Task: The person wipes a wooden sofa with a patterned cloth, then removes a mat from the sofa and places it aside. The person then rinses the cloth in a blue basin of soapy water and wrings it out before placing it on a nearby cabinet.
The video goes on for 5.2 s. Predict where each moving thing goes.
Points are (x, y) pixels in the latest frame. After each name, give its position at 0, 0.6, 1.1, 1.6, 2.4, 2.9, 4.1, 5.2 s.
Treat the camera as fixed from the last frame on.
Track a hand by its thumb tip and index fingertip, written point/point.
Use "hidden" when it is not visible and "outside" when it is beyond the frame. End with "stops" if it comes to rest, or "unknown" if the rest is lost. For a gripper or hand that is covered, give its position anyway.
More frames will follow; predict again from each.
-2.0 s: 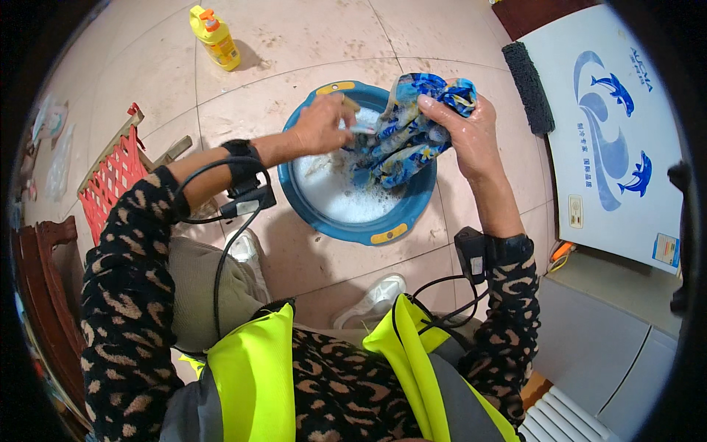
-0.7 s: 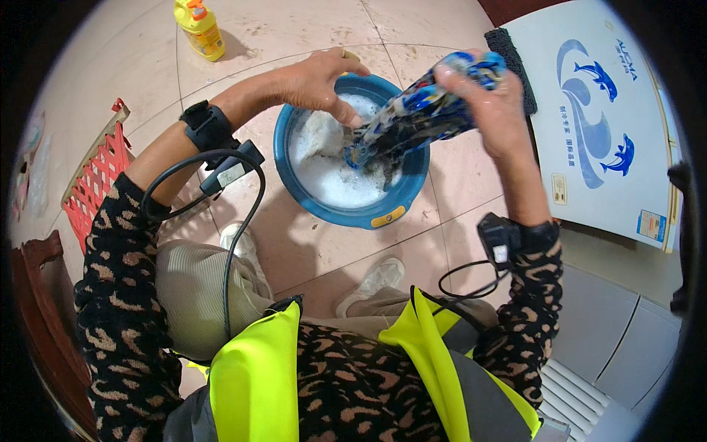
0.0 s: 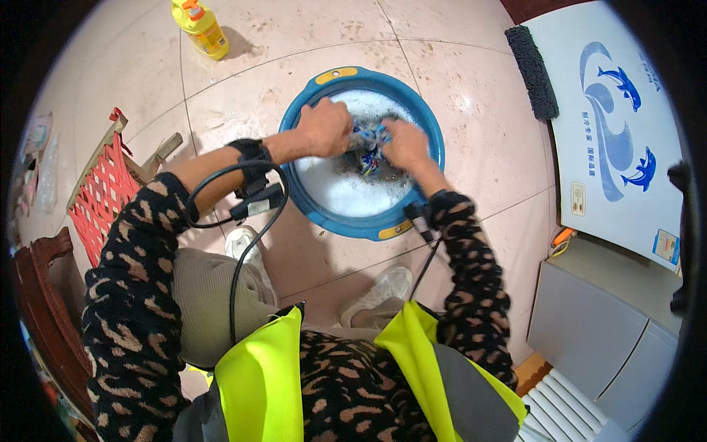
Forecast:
blue patterned cloth: (370, 146) (448, 114) (424, 118) (364, 145) (505, 154) (380, 123) (389, 134) (375, 120)
left hand: (341, 137)/(339, 134) (355, 130)/(360, 108) (389, 86)/(391, 82) (337, 144)/(360, 86) (397, 129)/(410, 99) (381, 118)/(391, 102) (369, 180)/(389, 102) (345, 131)/(352, 108)
right hand: (385, 143)/(384, 125) (485, 73)/(489, 73) (457, 89)/(469, 85) (389, 130)/(395, 117) (592, 189)/(590, 147) (366, 163)/(417, 134) (398, 143)/(404, 111) (376, 138)/(393, 122)

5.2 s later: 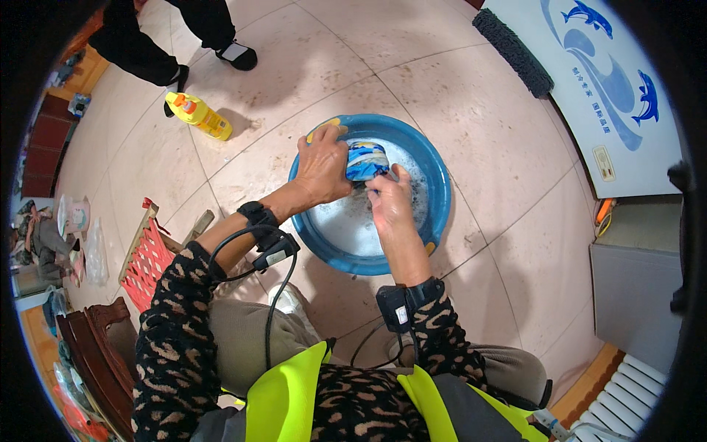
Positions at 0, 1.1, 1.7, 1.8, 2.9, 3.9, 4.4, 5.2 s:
blue patterned cloth: (366, 161) (378, 191) (378, 197) (378, 197) (379, 192) (356, 190) (367, 173) (361, 162)
left hand: (342, 179)/(342, 157) (354, 202)/(362, 181) (364, 201)/(374, 181) (364, 201)/(374, 181) (367, 200)/(377, 175) (381, 147)/(366, 147) (373, 134)/(373, 131) (353, 122)/(359, 112)
right hand: (369, 178)/(385, 157) (395, 169)/(384, 169) (387, 166)/(384, 164) (386, 167)/(384, 164) (384, 165)/(387, 167) (378, 158)/(370, 151) (395, 166)/(377, 159) (408, 165)/(377, 149)

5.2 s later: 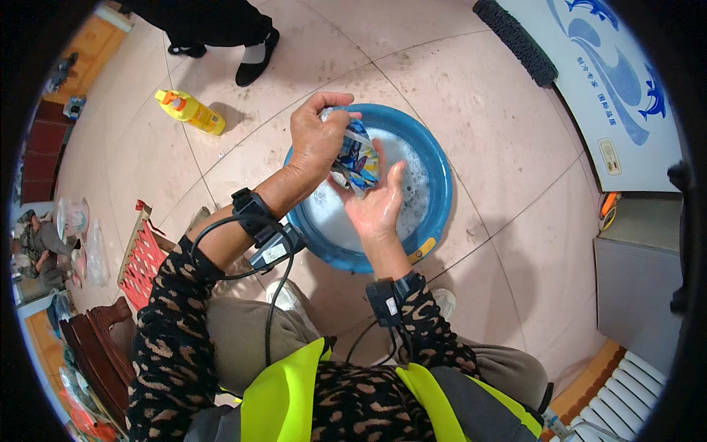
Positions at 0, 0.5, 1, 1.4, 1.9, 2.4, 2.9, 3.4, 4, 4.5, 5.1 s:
blue patterned cloth: (356, 155) (375, 185) (367, 174) (356, 185) (343, 198) (332, 131) (539, 17) (670, 326) hidden hidden hidden
left hand: (346, 114)/(352, 103) (366, 165)/(391, 158) (352, 136)/(363, 121) (385, 203)/(408, 190) (384, 234)/(403, 224) (304, 108)/(312, 95) (188, 61)/(218, 83) unknown
right hand: (406, 158)/(373, 141) (380, 153)/(359, 149) (391, 161)/(374, 150) (363, 154)/(336, 150) (331, 195)/(326, 200) (351, 130)/(349, 123) (619, 45)/(581, 46) (669, 301)/(666, 279) unknown

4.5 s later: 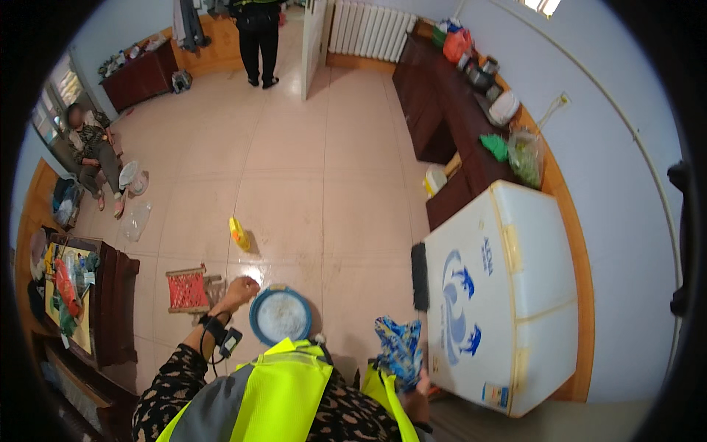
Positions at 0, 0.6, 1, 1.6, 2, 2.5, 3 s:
blue patterned cloth: (399, 348) (476, 256) (544, 226) (532, 224) (509, 178) (482, 167) (468, 128)
left hand: (258, 288)/(257, 289) (309, 249)/(307, 250) (316, 243)/(313, 245) (312, 191)/(311, 195) (349, 162)/(346, 166) (361, 149)/(359, 153) (362, 128)/(361, 131)
right hand: (423, 364)/(411, 354) (501, 256)/(487, 248) (554, 226)/(551, 228) (519, 226)/(532, 222) (505, 186)/(512, 179) (482, 183)/(481, 172) (460, 138)/(465, 129)

